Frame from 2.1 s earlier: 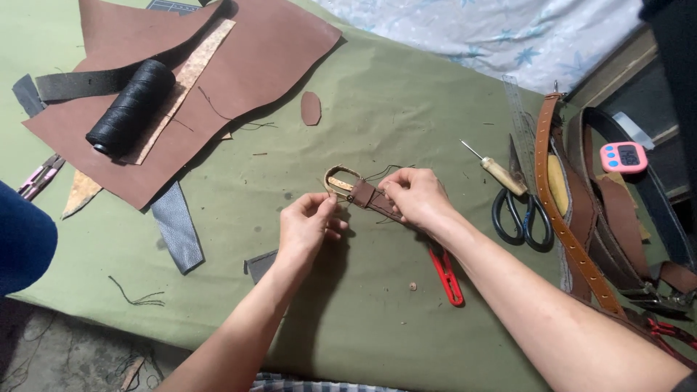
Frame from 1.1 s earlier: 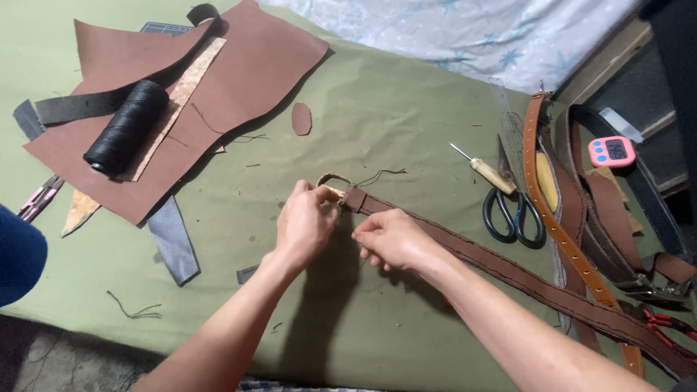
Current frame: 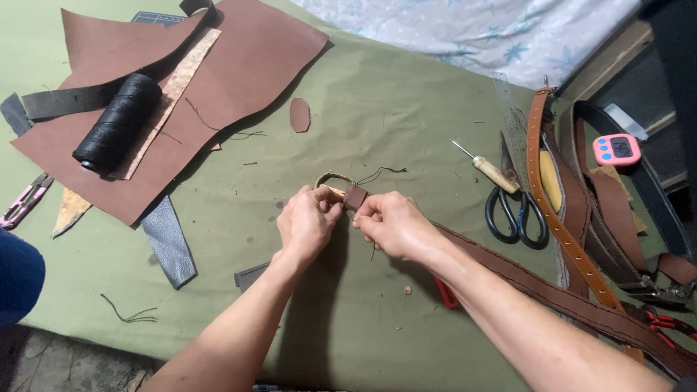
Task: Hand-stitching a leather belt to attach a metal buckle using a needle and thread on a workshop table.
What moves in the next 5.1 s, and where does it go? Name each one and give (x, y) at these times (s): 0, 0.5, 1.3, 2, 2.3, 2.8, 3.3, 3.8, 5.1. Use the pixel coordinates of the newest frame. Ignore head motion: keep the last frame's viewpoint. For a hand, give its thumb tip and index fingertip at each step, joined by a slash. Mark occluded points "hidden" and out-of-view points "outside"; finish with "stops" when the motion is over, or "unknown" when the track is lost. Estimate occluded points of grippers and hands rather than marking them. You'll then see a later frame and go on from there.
brown leather belt with brass buckle: (355, 197) (350, 194) (338, 187) (330, 183) (331, 184) (331, 184) (331, 183) (331, 183) (332, 176)
needle with black thread: (352, 217) (349, 203) (326, 170) (322, 160) (320, 159) (319, 156) (319, 154) (321, 146) (346, 203)
left hand: (340, 209)/(341, 203) (346, 219)/(341, 196) (320, 171)/(321, 170) (310, 167)/(314, 168) (304, 165)/(308, 164) (308, 161)/(310, 161) (308, 158)/(310, 159) (309, 154)/(311, 152) (348, 203)/(350, 210)
right hand: (365, 221)/(358, 228) (362, 204)/(359, 210) (361, 204)/(352, 201) (345, 204)/(346, 199) (345, 204)/(346, 200) (344, 206)/(345, 194) (345, 206)/(342, 192) (345, 204)/(348, 199) (347, 193)/(350, 188)

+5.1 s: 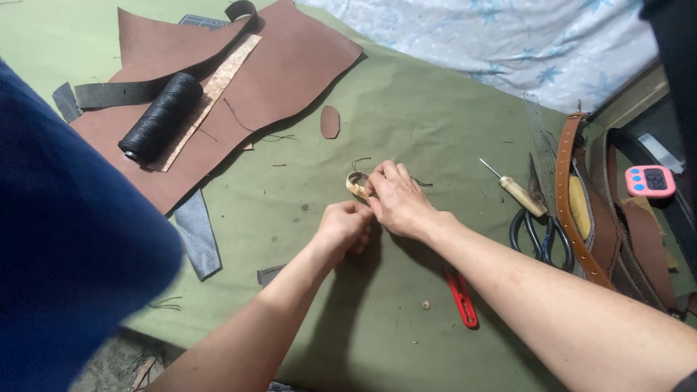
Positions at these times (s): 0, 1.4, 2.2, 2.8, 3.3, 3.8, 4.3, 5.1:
brown leather belt with brass buckle: (358, 185) (361, 186) (388, 203) (479, 252) (487, 261) (502, 268) (412, 212) (412, 212)
needle with black thread: (368, 212) (367, 216) (380, 221) (385, 223) (385, 227) (391, 224) (393, 239) (387, 232)
left hand: (371, 212)/(372, 219) (382, 227)/(389, 232) (348, 228)/(349, 225) (368, 208)/(373, 203) (367, 210)/(369, 206) (363, 221)/(368, 199) (376, 231)/(376, 227) (373, 232)/(373, 229)
right hand: (372, 202)/(375, 198) (371, 203)/(372, 198) (388, 236)/(387, 238) (395, 237)/(390, 240) (396, 237)/(392, 244) (403, 231)/(398, 235) (417, 212)/(412, 217) (401, 178)/(404, 179)

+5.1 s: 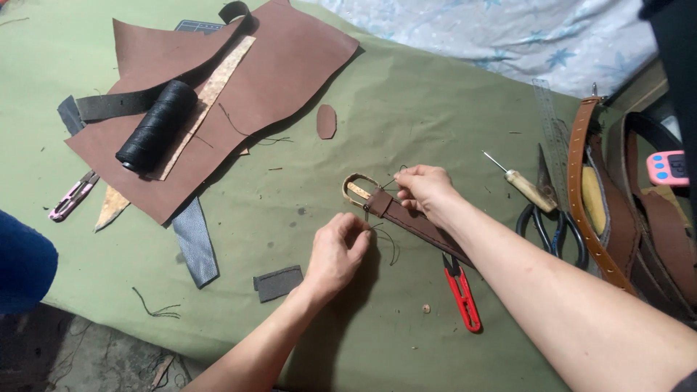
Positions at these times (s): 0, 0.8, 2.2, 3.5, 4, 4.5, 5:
brown leather belt with brass buckle: (403, 218) (396, 218) (399, 219) (380, 205) (375, 204) (370, 200) (381, 204)
needle with black thread: (383, 233) (382, 232) (383, 229) (378, 179) (384, 180) (390, 186) (382, 198)
left hand: (366, 234)/(366, 231) (366, 230)/(365, 228) (365, 230)/(367, 226) (374, 192)/(371, 194) (378, 184)/(374, 190) (361, 203)/(369, 195) (365, 211)/(366, 206)
right hand: (397, 176)/(401, 177) (394, 180)/(393, 181) (391, 182)/(392, 181) (380, 195)/(382, 194) (369, 199)/(371, 196) (380, 200)/(381, 198) (396, 202)/(393, 200)

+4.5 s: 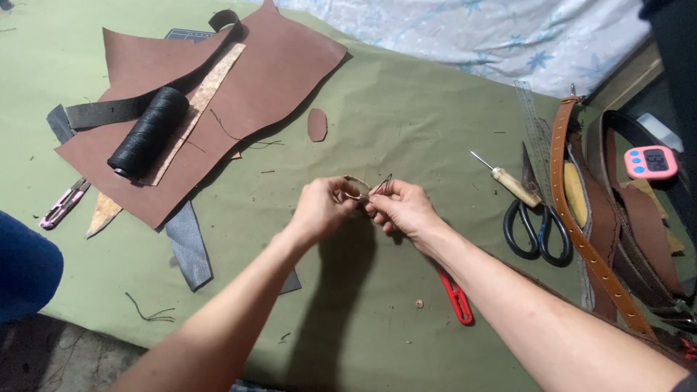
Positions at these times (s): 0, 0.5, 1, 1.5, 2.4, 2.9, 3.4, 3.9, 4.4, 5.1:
brown leather belt with brass buckle: (360, 198) (371, 203) (391, 217) (460, 251) (475, 259) (428, 235) (477, 262) (492, 271) stops
needle with black thread: (380, 185) (372, 197) (358, 192) (355, 231) (357, 215) (371, 249) stops
left hand: (352, 202)/(360, 195) (356, 210)/(357, 205) (344, 212)/(345, 210) (358, 252)/(361, 249) (356, 219)/(353, 230) (356, 215)/(351, 226) (354, 217)/(348, 222) (355, 215)/(348, 216) (358, 218)/(351, 220) (353, 219)/(358, 223)
right hand: (370, 199)/(372, 197) (386, 201)/(383, 199) (403, 184)/(397, 176) (349, 230)/(354, 234) (356, 238)/(355, 240) (465, 236)/(458, 237) (524, 239)/(545, 237) (530, 251)/(553, 255) (555, 232)/(565, 224) (582, 337)/(588, 311)

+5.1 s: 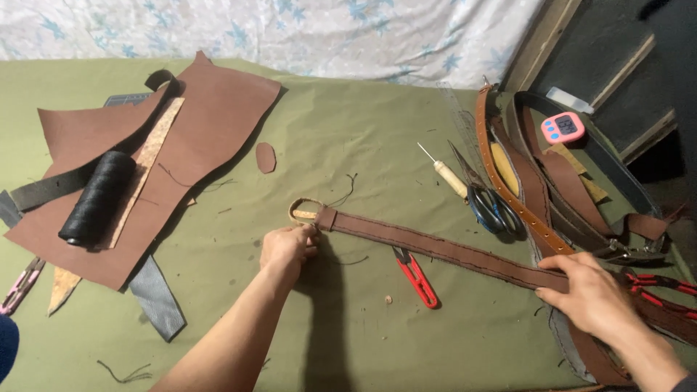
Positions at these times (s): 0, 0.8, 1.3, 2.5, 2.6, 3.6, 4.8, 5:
red thread snips: (416, 278) (416, 278) (416, 278) (436, 289) (447, 289) (432, 272) (345, 247) (350, 246)
needle with black thread: (338, 259) (328, 257) (327, 261) (327, 261) (327, 261) (325, 254) (329, 241) (333, 239)
left hand: (311, 234)/(317, 237) (311, 246)/(311, 237) (311, 266)/(311, 252) (306, 268)/(303, 253) (307, 274)/(306, 262) (310, 241)/(307, 242) (312, 238)/(301, 241) (305, 239)/(304, 243)
right hand: (540, 292)/(541, 268) (458, 292)/(465, 279) (465, 289)/(468, 290) (443, 308)/(449, 307) (451, 306)/(441, 302) (431, 289)/(427, 285) (346, 261)/(346, 260) (348, 258)/(349, 259)

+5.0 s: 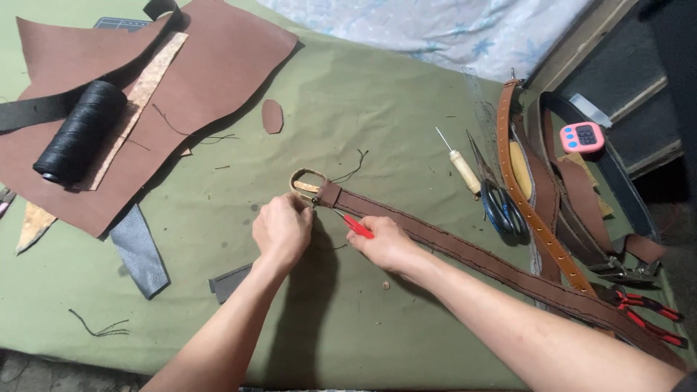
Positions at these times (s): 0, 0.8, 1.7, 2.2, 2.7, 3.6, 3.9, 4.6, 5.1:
brown leather belt with brass buckle: (457, 249) (434, 238) (326, 194) (325, 194) (326, 192) (325, 194) (323, 195) (318, 194) (315, 195)
red thread snips: (357, 226) (425, 174) (422, 186) stops
needle with black thread: (337, 216) (314, 231) (328, 228) (325, 227) (326, 213) (327, 215) (322, 214) stops
left hand: (308, 212)/(306, 216) (308, 211)/(304, 215) (327, 226)/(327, 221) (320, 235)/(321, 231) (319, 208)/(318, 218) (316, 216)/(319, 221) (313, 211)/(314, 216) (311, 213)/(311, 216) (306, 209)/(306, 213)
right hand: (352, 238)/(351, 238) (423, 189)/(426, 178) (319, 209)/(325, 217) (322, 203)/(325, 206) (322, 204)/(324, 207) (331, 196)/(331, 200) (328, 202)/(328, 204) (326, 207)/(323, 200) (321, 201)/(322, 196)

